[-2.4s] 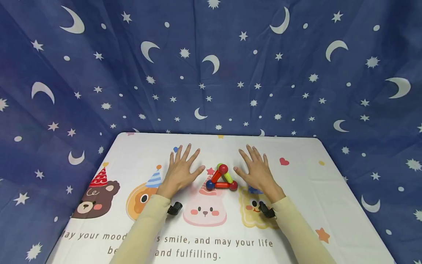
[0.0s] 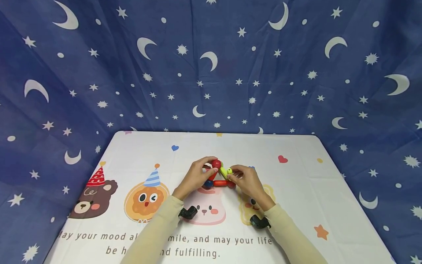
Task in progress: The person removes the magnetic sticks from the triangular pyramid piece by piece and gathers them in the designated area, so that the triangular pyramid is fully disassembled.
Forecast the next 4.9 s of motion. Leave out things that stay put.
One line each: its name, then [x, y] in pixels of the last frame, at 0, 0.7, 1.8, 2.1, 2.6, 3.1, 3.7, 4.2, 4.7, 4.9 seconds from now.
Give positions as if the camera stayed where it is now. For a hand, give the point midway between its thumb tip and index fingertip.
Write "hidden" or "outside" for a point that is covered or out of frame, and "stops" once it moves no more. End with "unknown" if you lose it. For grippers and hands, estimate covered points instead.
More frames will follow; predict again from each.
red magnetic ball: [216, 164] [197, 164] [198, 171] [200, 172] [203, 173] [204, 174] [208, 177] stops
red magnetic stick: [212, 176] [201, 174] [207, 178] [209, 179] [213, 180] [214, 180] [215, 181] [218, 179] [220, 181] [221, 182]
yellow-green magnetic stick: hidden [203, 164] [208, 168] [210, 169] [213, 169] [213, 169] [217, 171] stops
blue magnetic ball: [208, 184] [205, 185] [216, 185] [218, 185] [223, 185] [225, 185] hidden hidden hidden hidden
magnetic stick and ball structure: [222, 177] [216, 175] [224, 175] [226, 175] [230, 175] [230, 175] [231, 172] [235, 171] stops
left hand: [216, 164] [198, 164] [198, 171] [200, 173] [203, 174] [204, 175] [209, 177] stops
right hand: [228, 173] [237, 177] [249, 174] [252, 175] [255, 176] [244, 172] [217, 178] stops

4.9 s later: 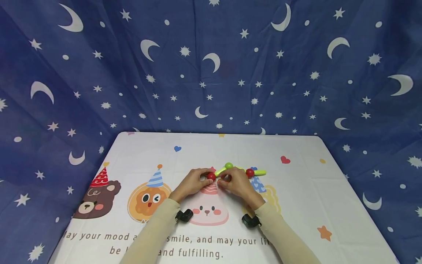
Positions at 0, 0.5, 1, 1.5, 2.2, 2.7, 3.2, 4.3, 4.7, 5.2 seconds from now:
red magnetic ball: [211, 176] [210, 175] [210, 174] [210, 174] [205, 174] [199, 157] [199, 147] stops
magnetic stick and ball structure: [237, 172] [243, 175] stops
left hand: [213, 176] [212, 175] [211, 174] [211, 175] [206, 174] [199, 156] [199, 147] stops
right hand: [218, 180] [217, 171] stops

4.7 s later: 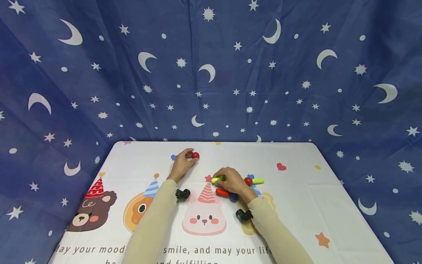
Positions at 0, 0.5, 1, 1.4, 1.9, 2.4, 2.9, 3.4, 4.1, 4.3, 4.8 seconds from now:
red magnetic stick: [222, 193] [222, 193] [222, 193] [222, 193] [222, 193] [222, 193] [222, 192] [220, 193] [216, 190] [216, 190] [205, 187]
yellow-green magnetic stick: [216, 179] [217, 179] [217, 179] [217, 179] [217, 179] [217, 179] [217, 179] [220, 175] [221, 171] stops
blue magnetic ball: [233, 197] [233, 197] [233, 197] [233, 197] [233, 197] [233, 197] [234, 196] [231, 193] [227, 190] stops
magnetic stick and ball structure: [241, 183] [241, 184] [241, 183] [237, 183] [237, 183] [234, 184] [234, 183] [235, 182] stops
left hand: [195, 154] [194, 154] [197, 160] [202, 165] [207, 175] [216, 188] [221, 193] [219, 193] [217, 191] [218, 191] [208, 188]
right hand: [214, 180] [214, 180] [214, 180] [217, 178] [225, 182] [229, 192] [231, 198] [228, 194] [223, 192] stops

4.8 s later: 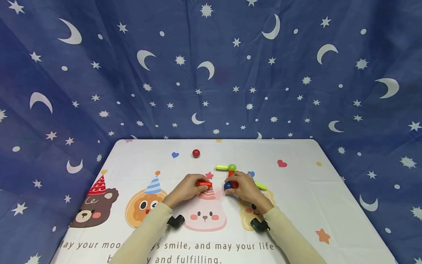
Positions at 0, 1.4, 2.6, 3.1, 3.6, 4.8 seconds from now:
red magnetic stick: [205, 184] [180, 169] stops
left hand: [208, 185] [183, 170] [181, 168] [187, 166] [200, 169] [214, 171]
right hand: [224, 188] [225, 187] [224, 188] [226, 192] [227, 189] [228, 169]

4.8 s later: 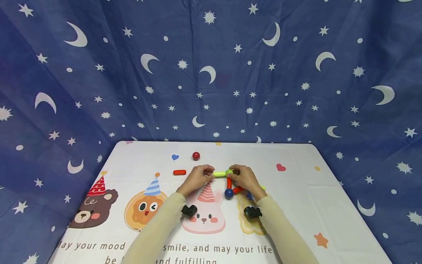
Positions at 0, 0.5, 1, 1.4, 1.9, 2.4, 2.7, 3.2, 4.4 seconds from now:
yellow-green magnetic stick: [219, 174] [215, 176] [213, 177] [207, 177] [198, 178] [188, 178] [183, 178] [179, 177] [179, 175]
left hand: [214, 174] [216, 177] [213, 177] [207, 179] [198, 179] [188, 180] [183, 178] [180, 178] [178, 175]

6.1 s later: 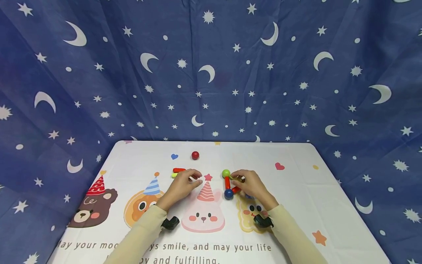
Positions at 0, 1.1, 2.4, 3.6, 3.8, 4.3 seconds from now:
blue magnetic ball: [228, 194] [225, 190] [218, 185] [212, 179] stops
left hand: [201, 179] [220, 185] [219, 185] [213, 180] stops
right hand: [231, 180] [231, 187] [229, 188] [219, 175] stops

